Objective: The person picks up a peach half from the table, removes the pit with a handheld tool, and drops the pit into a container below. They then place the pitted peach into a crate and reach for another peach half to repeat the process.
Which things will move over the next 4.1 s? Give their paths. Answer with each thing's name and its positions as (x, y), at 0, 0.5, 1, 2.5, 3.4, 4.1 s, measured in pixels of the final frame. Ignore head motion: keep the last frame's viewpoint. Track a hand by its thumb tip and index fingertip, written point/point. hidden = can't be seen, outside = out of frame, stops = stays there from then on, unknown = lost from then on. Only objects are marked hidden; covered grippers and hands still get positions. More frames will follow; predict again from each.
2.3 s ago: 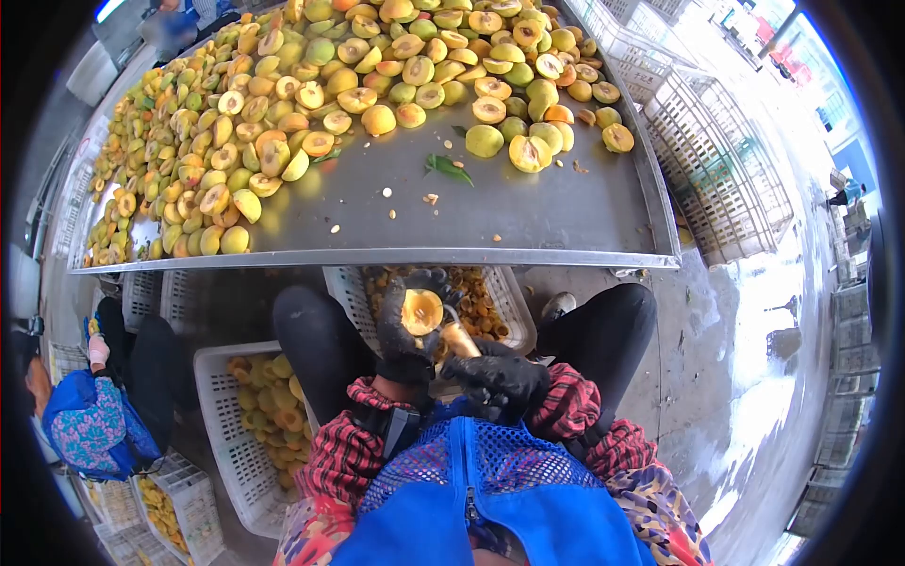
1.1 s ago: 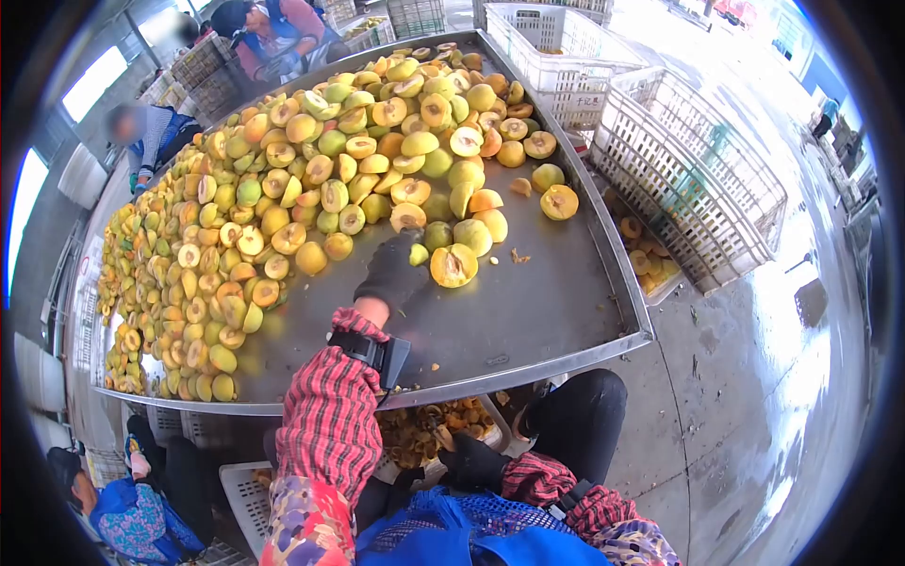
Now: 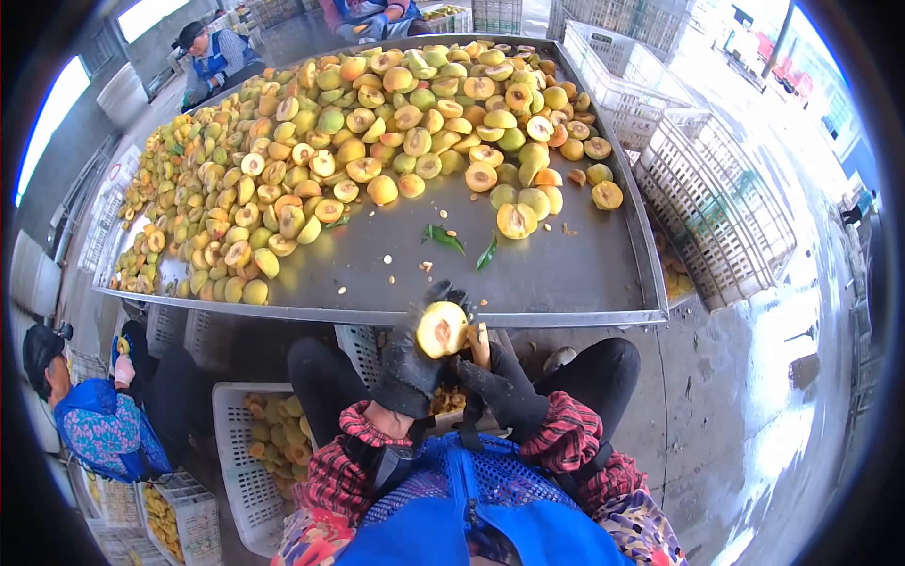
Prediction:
wooden-handled pitting tool: (479, 344) (483, 330) (457, 351) (463, 354) (458, 357) (448, 356)
yellow-green peach half: (441, 330) (430, 332) (435, 338) (414, 335) (421, 339) (424, 343)
left hand: (418, 306)/(443, 287) (410, 309)/(442, 297) (405, 311)/(442, 299) (388, 313)/(423, 293) (404, 316)/(437, 299) (407, 319)/(435, 305)
right hand: (462, 368)/(460, 363) (473, 358)/(473, 351) (455, 381)/(462, 370) (454, 378)/(456, 374) (449, 382)/(450, 380) (451, 388)/(442, 355)

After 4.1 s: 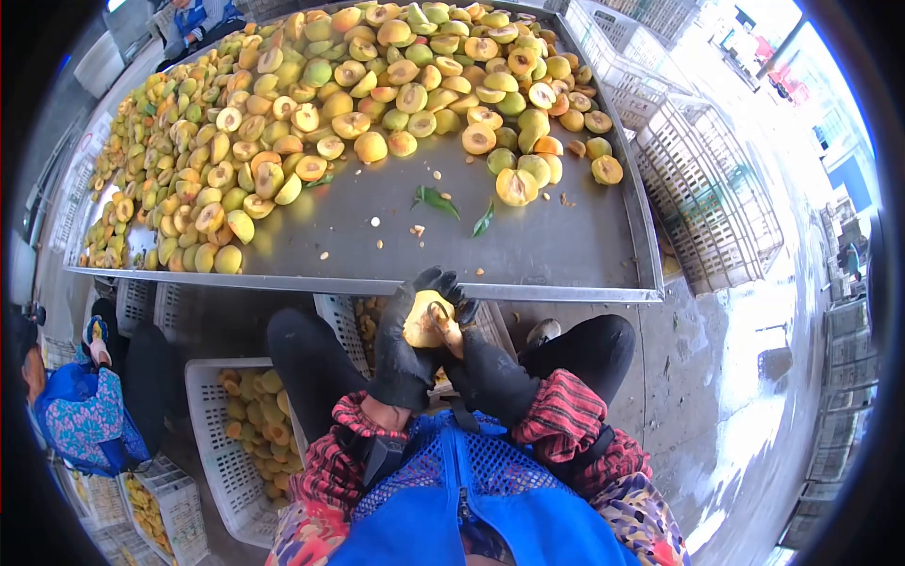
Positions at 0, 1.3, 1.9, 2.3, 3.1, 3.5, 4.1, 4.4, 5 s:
wooden-handled pitting tool: (448, 331) (430, 352) (425, 357) (424, 367) (420, 355) (453, 367) (478, 360) (475, 355) (507, 300)
yellow-green peach half: (427, 318) (416, 334) (414, 338) (415, 349) (410, 332) (295, 354) hidden hidden hidden
large yellow peach half: (516, 187) (516, 187) (516, 187) (516, 187) (516, 187) (516, 187) (516, 187) (538, 188) (457, 297)
left hand: (405, 290)/(436, 274) (429, 332)/(430, 319) (428, 335)/(423, 324) (430, 349)/(427, 340) (413, 327)/(410, 313) (273, 341)/(286, 317) (512, 182)/(485, 171) (552, 188)/(540, 175) (452, 277)/(471, 263)
right hand: (451, 366)/(441, 330) (430, 385)/(436, 374) (420, 384)/(422, 384) (420, 398)/(423, 392) (420, 381)/(410, 388) (451, 387)/(460, 379) (473, 376)/(476, 367) (475, 377)/(477, 362) (499, 329)/(489, 315)

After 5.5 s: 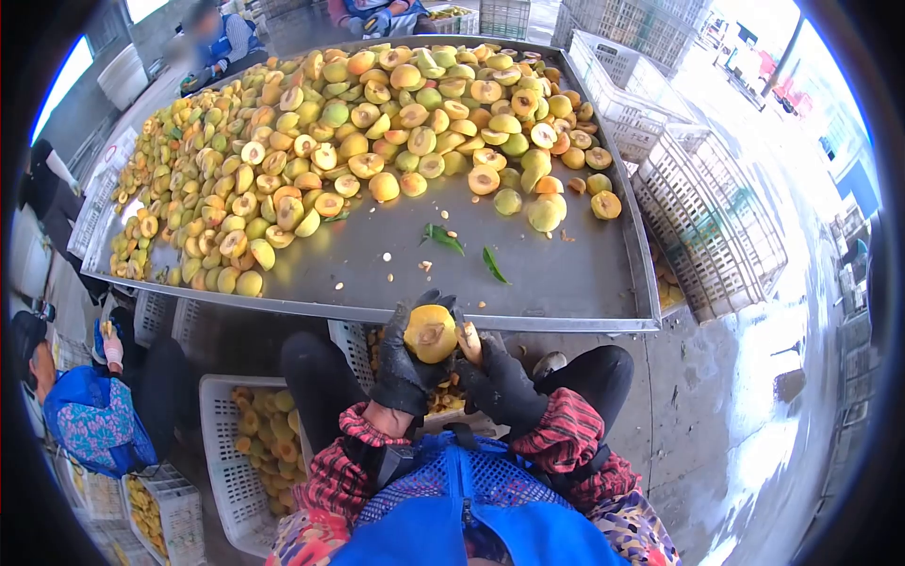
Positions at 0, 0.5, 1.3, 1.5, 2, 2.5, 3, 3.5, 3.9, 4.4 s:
wooden-handled pitting tool: (470, 341) (450, 348) (432, 352) (428, 351) (418, 354) (409, 360) (408, 363) (402, 368) stops
large yellow peach half: (430, 333) (428, 334) (420, 334) (417, 330) (410, 332) (408, 334) (409, 336) stops
left hand: (400, 304)/(437, 291) (395, 312)/(427, 294) (394, 308)/(421, 304) (390, 307)/(410, 305) (412, 331)/(399, 311) (407, 333)/(393, 313) (405, 339)/(393, 317) (402, 340)/(390, 315) (395, 339)/(393, 324) (398, 335)/(399, 317)
right hand: (455, 367)/(458, 357) (443, 378)/(455, 365) (432, 385)/(431, 364) (422, 385)/(425, 367) (415, 387)/(425, 372) (407, 393)/(410, 377) (404, 392)/(414, 388) (397, 393)/(400, 397) (387, 392)/(387, 398) (397, 400)/(394, 399)

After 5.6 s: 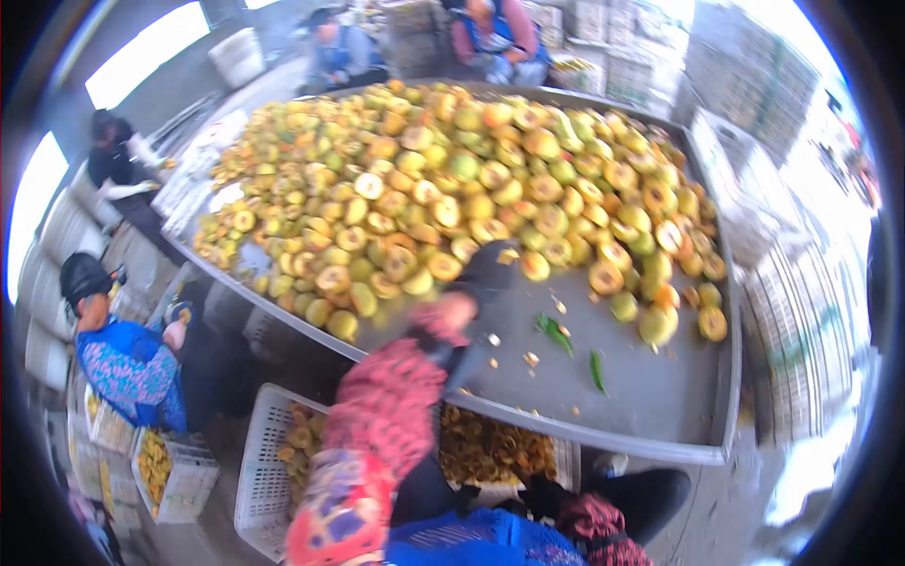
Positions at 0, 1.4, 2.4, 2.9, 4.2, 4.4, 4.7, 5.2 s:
wooden-handled pitting tool: hidden (567, 446) (534, 471) (530, 471) (512, 455) (512, 454) (508, 458) (502, 469)
orange-yellow peach half: (506, 256) (533, 447) (514, 441) (509, 448) (502, 439) (504, 438) (502, 442) (500, 448)
left hand: (512, 256)/(512, 253) (549, 458)/(555, 417) (496, 425)/(529, 407) (493, 422)/(533, 414) (484, 418)/(518, 409) (503, 428)/(519, 419) (508, 451)/(513, 433) (508, 452)/(511, 441)
right hand: (519, 478)/(518, 483) (540, 467)/(536, 451) (523, 500)/(528, 486) (521, 497)/(527, 483) (495, 484)/(505, 475) (498, 480)/(510, 469) (501, 486)/(515, 472) (492, 499)/(494, 494)

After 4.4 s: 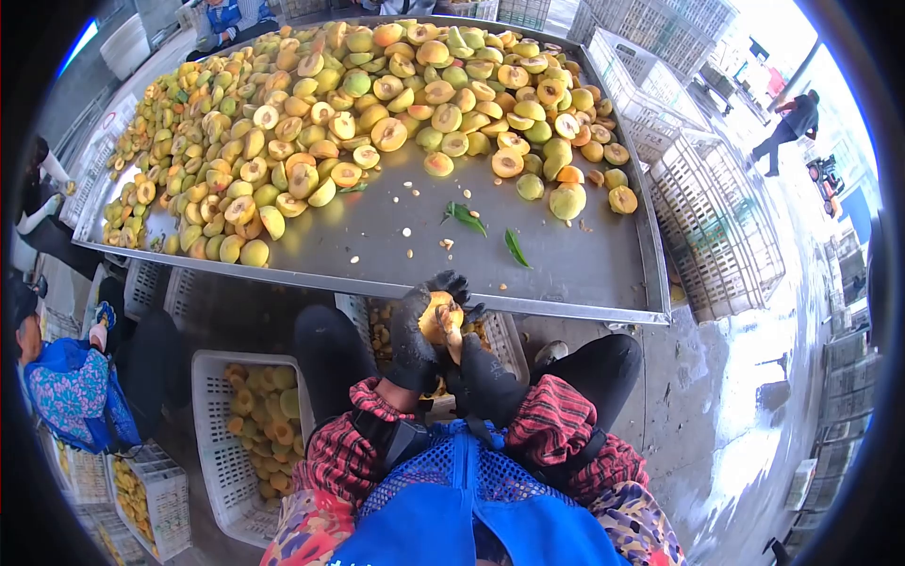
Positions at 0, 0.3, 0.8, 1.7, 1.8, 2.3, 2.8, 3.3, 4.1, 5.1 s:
wooden-handled pitting tool: (451, 335) (449, 342) (446, 350) (436, 352) (433, 354) (435, 353) (438, 356) (436, 354) (441, 352) hidden
orange-yellow peach half: (438, 317) (437, 325) (437, 331) (431, 327) (430, 328) (427, 331) (430, 337) (428, 330) (436, 336) (408, 346)
left hand: (435, 300)/(449, 289) (447, 329)/(447, 310) (447, 330)/(446, 318) (438, 325)/(437, 317) (433, 326)/(431, 314) (440, 336)/(438, 323) (437, 338)/(438, 319) (433, 331)/(429, 316) (445, 341)/(440, 330) (403, 330)/(414, 324)
right hand: (445, 366)/(454, 353) (450, 373)/(460, 356) (446, 386)/(446, 381) (431, 385)/(430, 373) (427, 385)/(421, 373) (429, 379)/(431, 377) (434, 385)/(437, 375) (436, 381)/(443, 372) (444, 381)/(448, 372) (453, 351)/(457, 351)

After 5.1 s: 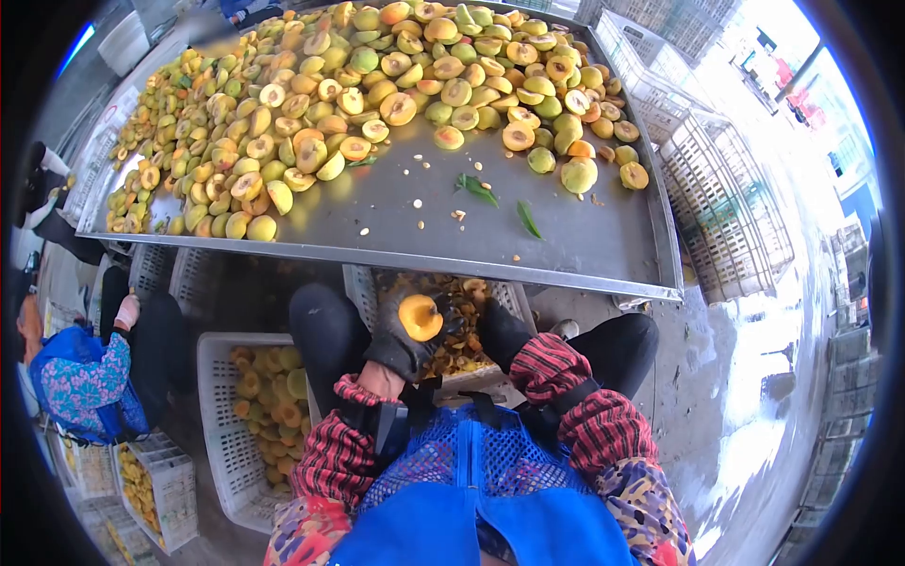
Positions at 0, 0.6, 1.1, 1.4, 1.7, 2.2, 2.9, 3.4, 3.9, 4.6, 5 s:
wooden-handled pitting tool: hidden (483, 334) (494, 355) (485, 344) (491, 334) (502, 323) (474, 346) (465, 343) (462, 351) (474, 344) hidden
orange-yellow peach half: (420, 317) (409, 320) (408, 323) (413, 329) (432, 322) (447, 327) (431, 312) (444, 314) (448, 319) (316, 323) hidden
left hand: (415, 300)/(426, 294) (392, 312)/(402, 293) (390, 313)/(405, 308) (415, 321)/(420, 311) (417, 307)/(436, 303) (442, 324)/(453, 306) (404, 284)/(454, 280) (426, 287)/(460, 282) (441, 294)/(469, 291) (292, 307)/(313, 282) (314, 225)/(309, 215)
right hand: (465, 324)/(469, 325) (490, 337)/(484, 352) (489, 367)/(493, 360) (488, 363)/(486, 367) (490, 357)/(485, 361) (491, 350)/(490, 344) (474, 369)/(479, 357) (478, 355)/(478, 357) (473, 384)/(475, 360) (491, 376)/(490, 366) (478, 374)/(479, 369)

